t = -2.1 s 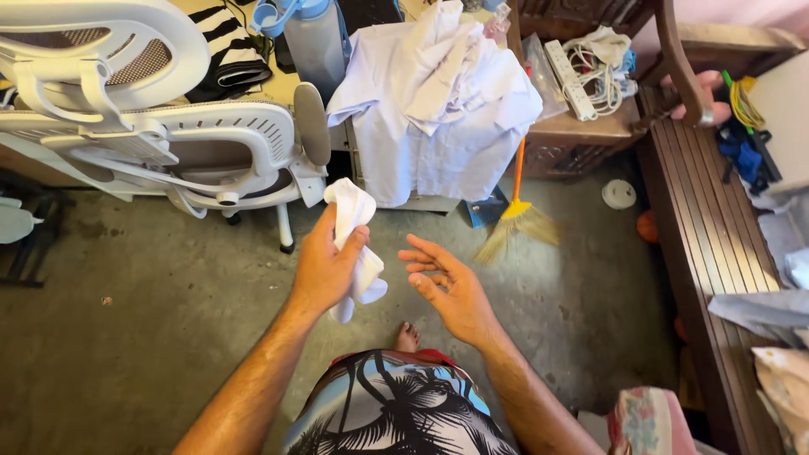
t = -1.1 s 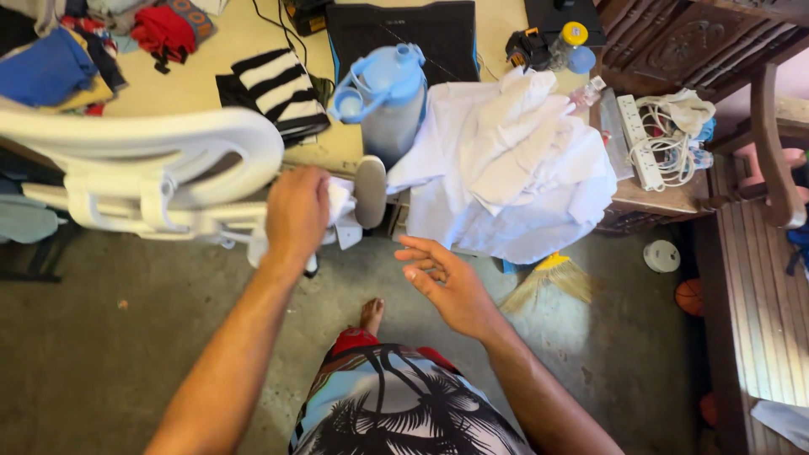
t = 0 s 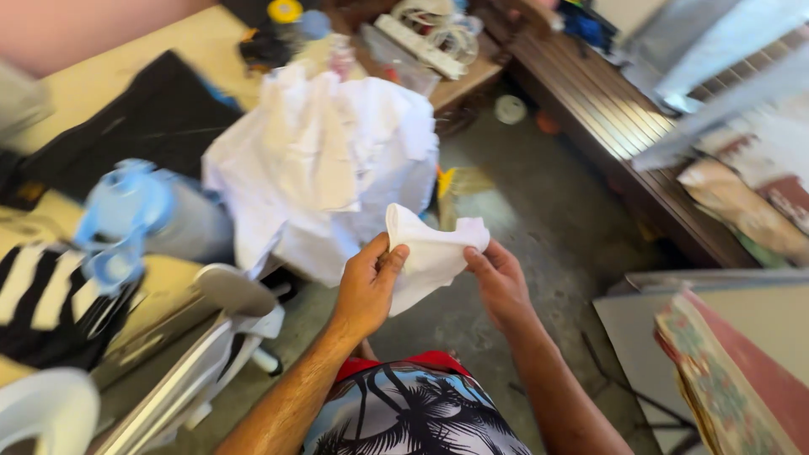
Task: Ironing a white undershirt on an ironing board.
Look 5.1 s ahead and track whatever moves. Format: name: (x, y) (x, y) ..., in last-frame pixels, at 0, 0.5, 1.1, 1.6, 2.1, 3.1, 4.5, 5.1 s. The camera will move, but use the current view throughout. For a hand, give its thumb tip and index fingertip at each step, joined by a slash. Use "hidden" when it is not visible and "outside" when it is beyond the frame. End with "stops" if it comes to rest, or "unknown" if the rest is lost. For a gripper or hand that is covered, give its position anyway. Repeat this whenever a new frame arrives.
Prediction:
small white garment: (427, 258) (549, 292) (585, 275) (609, 205) (632, 160) (639, 135) stops
white sleeveless undershirt: (303, 120) (303, 120) hidden hidden hidden hidden (338, 111) (434, 64)
left hand: (404, 248)/(403, 254) (587, 270)/(573, 281) (661, 223)/(654, 227) (672, 124)/(667, 126) (708, 72)/(699, 71) (631, 121)/(622, 120) (356, 99)/(338, 88) (438, 99)/(419, 71)
right hand: (467, 253)/(456, 243) (679, 304)/(665, 285) (737, 255)/(728, 243) (729, 160)/(722, 158) (744, 102)/(740, 104) (663, 123)/(655, 122) (493, 151)/(483, 152) (453, 48)/(439, 51)

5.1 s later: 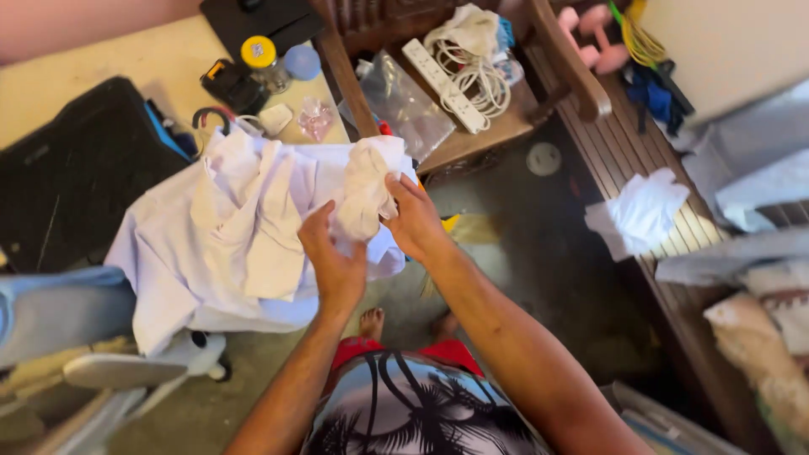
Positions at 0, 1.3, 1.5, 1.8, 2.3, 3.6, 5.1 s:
white sleeveless undershirt: (367, 187) outside outside outside outside outside outside
left hand: (358, 246)/(332, 208) outside outside outside outside outside outside
right hand: (391, 176)/(375, 171) outside outside outside outside outside outside

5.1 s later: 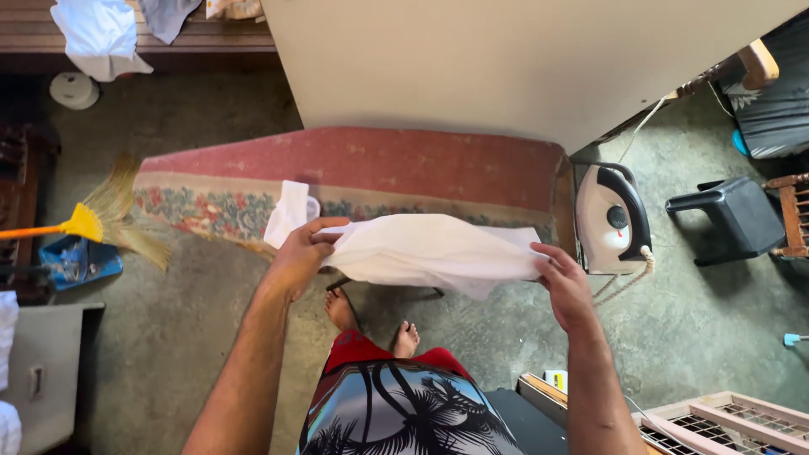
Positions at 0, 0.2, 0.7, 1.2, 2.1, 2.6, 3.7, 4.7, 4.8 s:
white sleeveless undershirt: (423, 250) (425, 254) (431, 268) (429, 261) (422, 248) (429, 260) (410, 257) (481, 323) (479, 328)
left hand: (331, 248)/(345, 223) (337, 264)/(355, 245) (323, 259)/(322, 218) (301, 250)/(298, 206) (302, 203)/(296, 181) (295, 198)/(289, 185) (304, 219)/(301, 209) (267, 326)/(255, 318) (256, 334)/(250, 323)
right hand: (542, 261)/(537, 246) (529, 269)/(525, 253) (558, 253)/(556, 236) (581, 246)/(584, 224) (570, 231)/(564, 217) (569, 249)/(570, 218) (500, 255)/(499, 235) (667, 280)/(670, 277) (683, 281)/(687, 277)

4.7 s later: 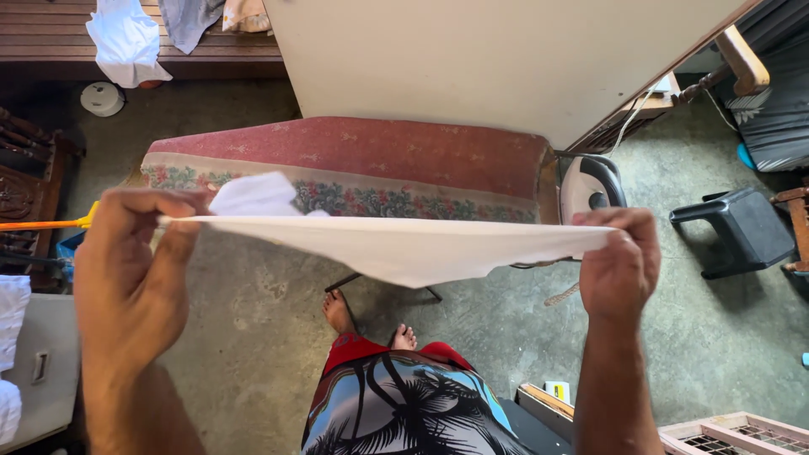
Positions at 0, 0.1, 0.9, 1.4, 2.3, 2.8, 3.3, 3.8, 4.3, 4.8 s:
white sleeveless undershirt: (404, 245) (400, 246) (368, 197) (366, 195) (378, 188) (378, 188) (384, 197) (378, 200) (370, 201) (360, 203)
left hand: (194, 216)/(185, 209) (179, 215)/(176, 207) (288, 124)/(285, 121) (297, 126)/(293, 118) (343, 151)/(320, 115) (386, 204)/(369, 165) (279, 182)/(260, 168) (260, 200)/(252, 200) (258, 201)/(276, 192) (222, 161)/(231, 137)
right hand: (604, 231)/(605, 226) (616, 230)/(618, 224) (484, 153)/(487, 145) (478, 147)/(478, 141) (441, 177)/(468, 147) (400, 208)/(409, 177) (485, 174)/(508, 163) (491, 168)/(502, 166) (490, 170)/(501, 169) (487, 173)/(499, 172)

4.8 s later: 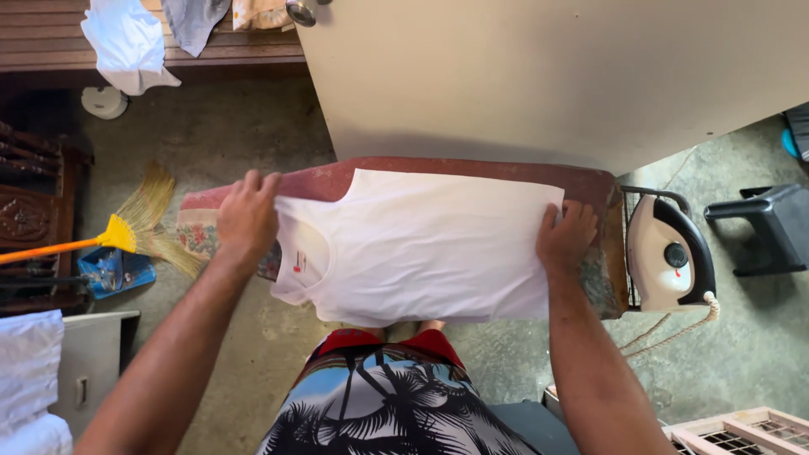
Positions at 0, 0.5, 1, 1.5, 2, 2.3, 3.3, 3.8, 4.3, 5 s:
white and black clothes iron: (667, 254) (667, 254) (667, 254) (667, 254) (667, 254) (667, 254) (651, 303) (433, 258) (567, 272) (449, 282)
left hand: (272, 207)/(280, 179) (350, 182)/(344, 170) (375, 215)/(372, 188) (388, 230)/(369, 189) (442, 253)/(432, 214) (400, 233)/(358, 195) (382, 244)/(363, 211) (370, 241)/(354, 205) (371, 242)/(354, 203) (359, 246)/(348, 213)
right hand: (550, 207)/(563, 206) (543, 202)/(557, 201) (544, 221)/(571, 209) (553, 279)/(572, 273) (459, 261)/(466, 229) (540, 278)/(570, 249) (671, 309)/(696, 263) (429, 262)/(437, 220) (580, 271)/(597, 236) (455, 304)/(448, 265)

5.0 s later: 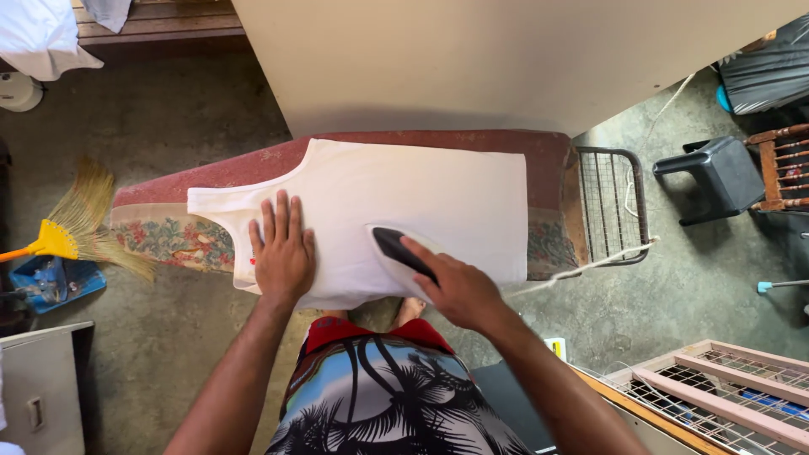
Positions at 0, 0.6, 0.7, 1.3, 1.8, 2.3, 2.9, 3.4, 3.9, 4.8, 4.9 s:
white and black clothes iron: (407, 259) (526, 269) (551, 286) (663, 327) (583, 334) (493, 299) (398, 254) (504, 251) (391, 229) (512, 183) (498, 182)
left hand: (310, 232)/(293, 198) (308, 234)/(293, 199) (310, 235)/(294, 201) (308, 243)/(292, 208) (311, 235)/(290, 200) (306, 238)/(286, 205) (304, 238)/(290, 204) (300, 240)/(287, 204) (300, 238)/(285, 203) (306, 200)/(286, 169) (306, 198)/(285, 168)
right hand: (412, 279)/(402, 241) (537, 278)/(539, 239) (562, 293)/(571, 254) (684, 350)/(718, 317) (601, 351)/(632, 320) (499, 308)/(513, 271) (395, 256)/(392, 217) (516, 248)/(521, 216) (388, 228)/(375, 193) (520, 176)/(502, 146) (506, 177)/(486, 148)

